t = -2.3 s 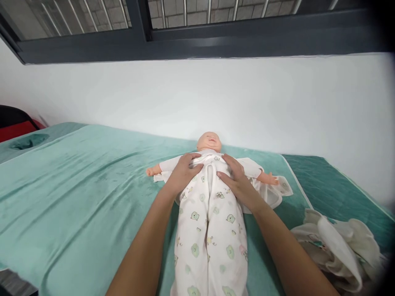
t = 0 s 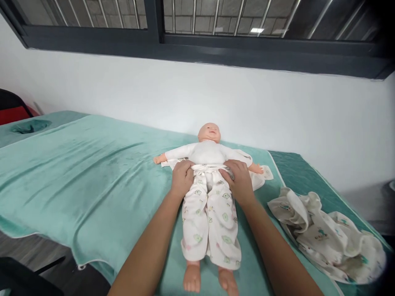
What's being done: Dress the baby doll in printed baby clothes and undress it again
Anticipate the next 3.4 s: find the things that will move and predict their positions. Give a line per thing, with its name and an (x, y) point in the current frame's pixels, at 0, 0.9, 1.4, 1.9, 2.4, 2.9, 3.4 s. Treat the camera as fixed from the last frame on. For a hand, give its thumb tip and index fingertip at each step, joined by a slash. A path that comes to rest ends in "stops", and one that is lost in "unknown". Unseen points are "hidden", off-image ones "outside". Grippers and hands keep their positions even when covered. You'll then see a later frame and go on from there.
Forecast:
baby doll: (208, 159) (208, 155) (216, 150) stops
white printed baby pants: (209, 212) (211, 205) (209, 197) (215, 198) (214, 199) (213, 203) (212, 204)
left hand: (190, 169)/(196, 171) (194, 171)/(193, 158) unknown
right hand: (222, 171)/(222, 165) (233, 172)/(239, 183) (235, 172)/(240, 182) (237, 166)/(237, 173) (231, 162)/(232, 154) (215, 165)/(224, 159) (219, 164)/(224, 162)

